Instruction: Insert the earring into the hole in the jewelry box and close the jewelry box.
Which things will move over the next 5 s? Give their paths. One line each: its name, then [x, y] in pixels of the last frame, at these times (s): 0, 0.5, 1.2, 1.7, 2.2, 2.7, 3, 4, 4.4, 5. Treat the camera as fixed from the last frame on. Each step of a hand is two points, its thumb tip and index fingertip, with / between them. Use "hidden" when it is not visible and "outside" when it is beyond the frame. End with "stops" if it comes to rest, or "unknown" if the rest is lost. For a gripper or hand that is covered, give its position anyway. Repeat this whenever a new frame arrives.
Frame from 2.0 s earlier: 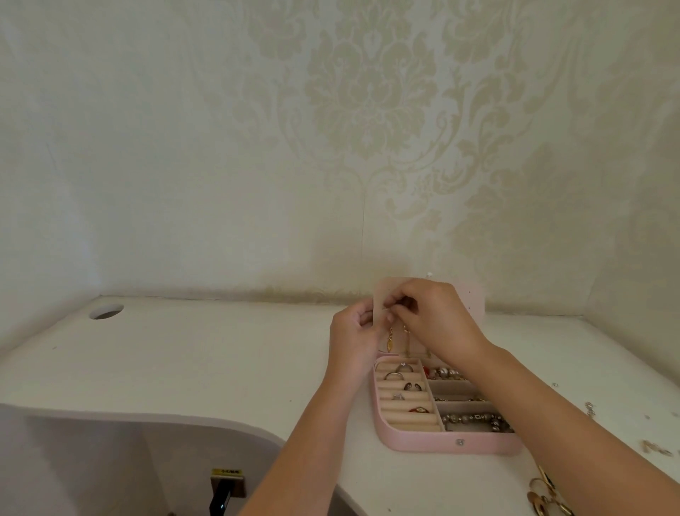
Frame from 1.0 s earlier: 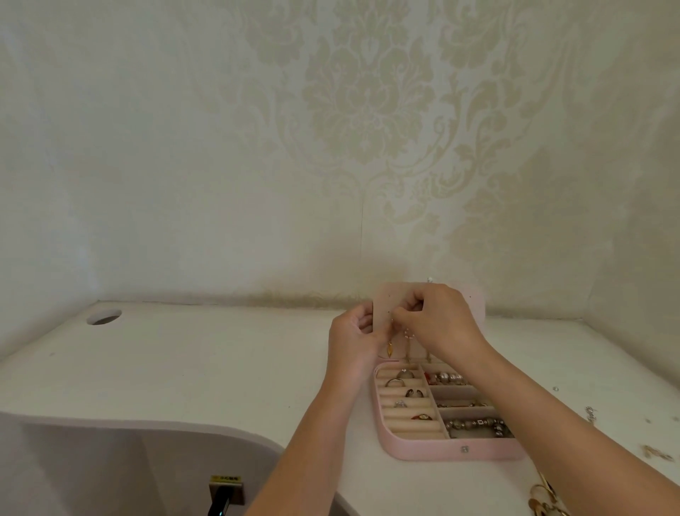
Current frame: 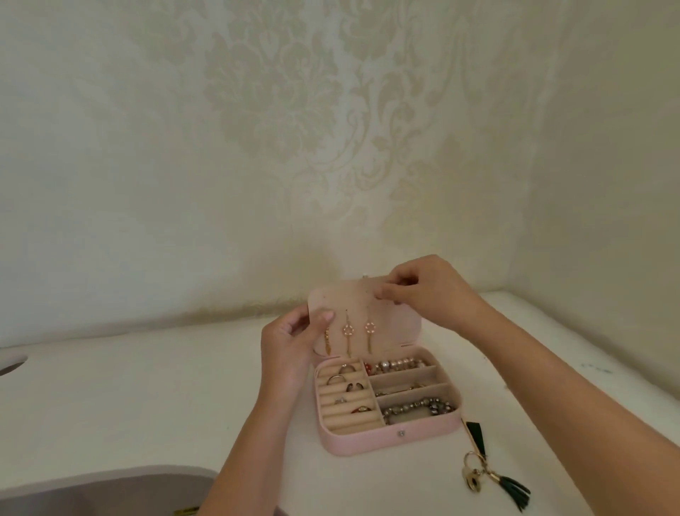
silver chain-link earring: [510, 379] [510, 379] [515, 383] [512, 380] [512, 380] [507, 380] [488, 335] [362, 306] [365, 299] [358, 298]
left hand: [330, 314]/[330, 304] [334, 313]/[334, 307] [339, 319]/[336, 308] [329, 312]/[333, 309] [332, 312]/[334, 311] [333, 314]/[332, 310] [323, 305]/[328, 332] [358, 281]/[348, 297] [369, 296]/[342, 284] [357, 294]/[357, 284]
right hand: [374, 289]/[384, 302] [502, 334]/[530, 339] [512, 377]/[520, 371] [528, 389]/[520, 377] [523, 389]/[528, 381] [518, 378]/[522, 378] [485, 329]/[488, 326] [362, 298]/[357, 297] [362, 288]/[354, 286] [359, 285]/[346, 283]

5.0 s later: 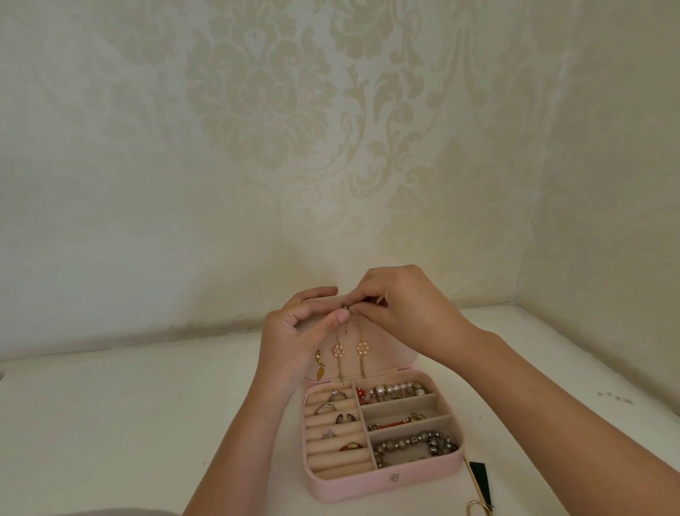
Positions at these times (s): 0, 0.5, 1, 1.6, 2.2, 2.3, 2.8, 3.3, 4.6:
silver chain-link earring: [346, 322] [346, 322] [347, 325] [344, 329] [336, 343] [334, 341] [332, 338] [333, 339] [348, 343]
left hand: [347, 316]/[348, 303] [344, 314]/[345, 303] [344, 315]/[348, 303] [352, 316]/[350, 300] [344, 326]/[338, 323] [340, 324]/[337, 319] [338, 321]/[335, 315] [339, 318]/[335, 317] [356, 321]/[342, 325]
right hand: [350, 305]/[336, 303] [344, 302]/[339, 305] [345, 307]/[340, 305] [346, 309]/[343, 306] [366, 292]/[358, 286] [365, 295]/[357, 290] [367, 297]/[357, 287] [367, 297]/[357, 287] [629, 400]/[609, 411]

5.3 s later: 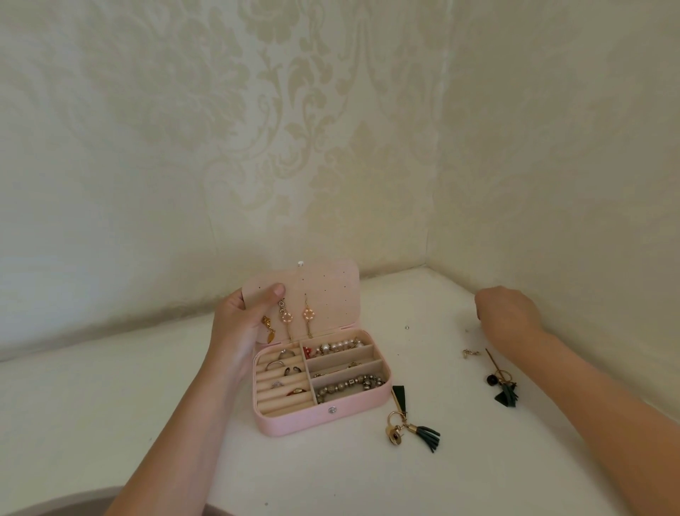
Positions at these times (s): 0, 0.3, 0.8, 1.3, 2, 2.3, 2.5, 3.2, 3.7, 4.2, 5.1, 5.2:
silver chain-link earring: [283, 307] [283, 307] [282, 308] [283, 309] [285, 320] stops
left hand: [283, 288]/[281, 288] [283, 288]/[281, 286] [283, 288]/[282, 288] [284, 288]/[283, 290] [290, 300]/[281, 294] [290, 300]/[279, 295] [290, 301]/[279, 295] [289, 302]/[271, 307] [288, 302]/[272, 307] [289, 305]/[272, 308] [288, 305]/[278, 295] [288, 303]/[278, 294]
right hand: [505, 315]/[492, 321] [496, 311]/[485, 305] [486, 294]/[477, 302] [344, 237]/[347, 227] [286, 275]/[283, 269] [280, 280]/[279, 282] [282, 286]/[279, 285] [281, 288]/[280, 287] [282, 287]/[277, 287] [284, 289]/[281, 288] [284, 291]/[285, 286] [284, 289]/[286, 281]

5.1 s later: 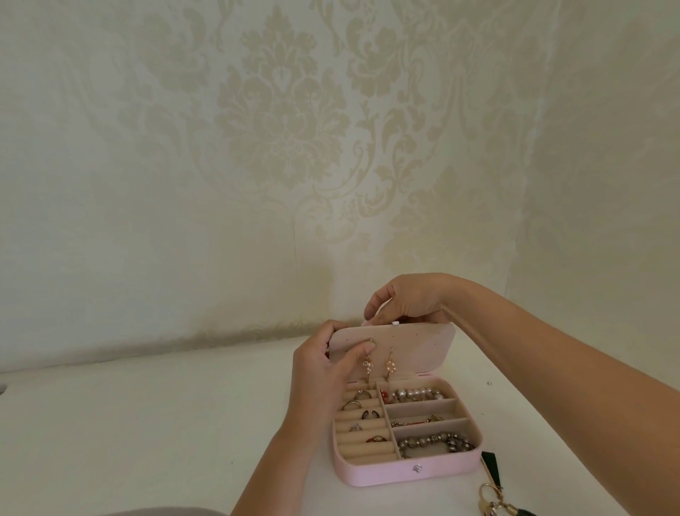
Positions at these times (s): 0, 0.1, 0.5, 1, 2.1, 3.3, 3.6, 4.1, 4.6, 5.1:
silver chain-link earring: [368, 363] [367, 362] [362, 360] [356, 358] [352, 351] stops
left hand: [373, 344]/[364, 333] [373, 343]/[364, 333] [369, 340]/[364, 334] [363, 336]/[358, 328] stops
right hand: [367, 329]/[369, 324] [367, 327]/[371, 319] [356, 316]/[362, 317] [358, 326]/[347, 318] [597, 393]/[598, 410] [563, 370]/[575, 385] [558, 381]/[569, 390] [565, 422]/[568, 421] [563, 435]/[566, 427] [572, 427]/[570, 429]

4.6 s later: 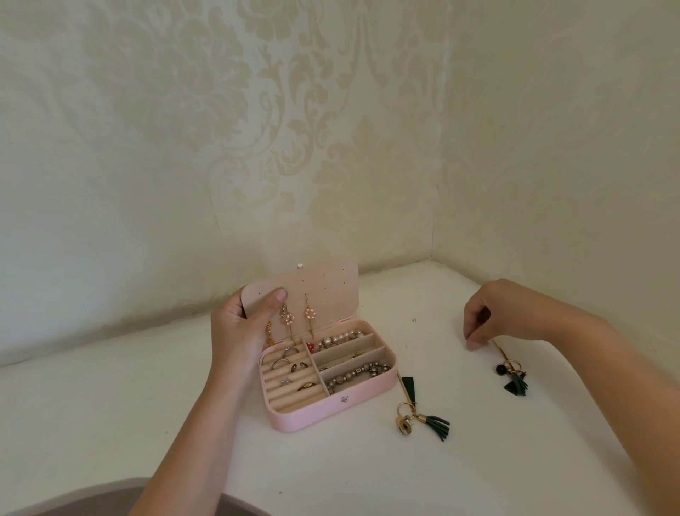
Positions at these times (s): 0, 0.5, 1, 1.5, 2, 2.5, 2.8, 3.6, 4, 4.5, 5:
silver chain-link earring: [473, 347] [473, 345] [471, 346] [466, 342] [360, 295] [300, 300] [297, 293] [297, 293] [298, 293] [299, 299] [306, 302]
left hand: [283, 290]/[281, 291] [283, 292]/[281, 289] [284, 291]/[274, 278] [284, 289]/[265, 266] [281, 293]/[269, 273] [284, 295]/[292, 282] [294, 293]/[292, 281] [296, 290]/[293, 277] [298, 288]/[295, 282] [300, 286]/[299, 284] [302, 284]/[299, 286]
right hand: [469, 352]/[470, 344] [477, 344]/[475, 346] [471, 351]/[468, 345] [465, 346]/[460, 337] [367, 291]/[360, 279] [295, 293]/[287, 286] [294, 284]/[286, 279] [292, 279]/[285, 271] [307, 252]/[302, 248] [305, 256]/[301, 254] [305, 257]/[300, 257]

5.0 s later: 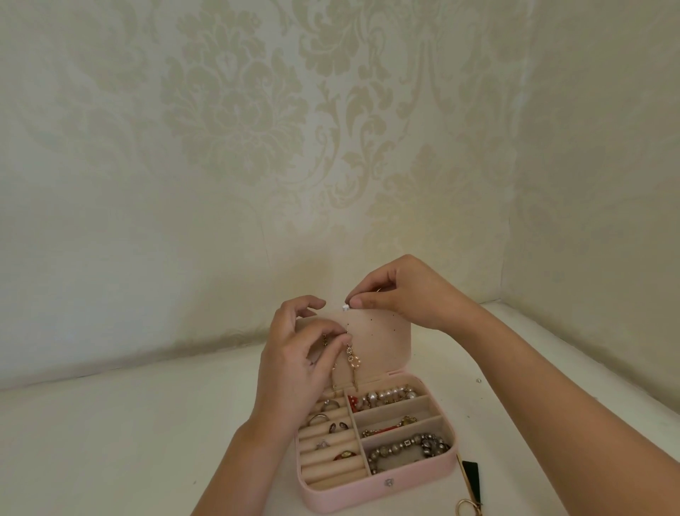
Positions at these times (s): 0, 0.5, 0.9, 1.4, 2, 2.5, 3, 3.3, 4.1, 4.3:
silver chain-link earring: [350, 353] [351, 353] [351, 352] [350, 351] [350, 345] [346, 345] [350, 350] [351, 357] [356, 373] [357, 378]
left hand: [346, 334]/[343, 333] [344, 336]/[346, 333] [348, 333]/[343, 335] [349, 332]/[346, 332] [342, 325]/[342, 326] [346, 328]/[333, 320] [351, 335]/[332, 322] [352, 345]/[332, 334] [356, 363]/[327, 359] [359, 370]/[327, 358]
right hand: [351, 302]/[346, 300] [348, 302]/[345, 304] [348, 302]/[345, 305] [347, 303]/[344, 306] [350, 304]/[345, 305] [349, 306]/[344, 306] [357, 308]/[350, 308] [356, 319]/[350, 322] [353, 343]/[348, 351] [353, 352]/[348, 359]

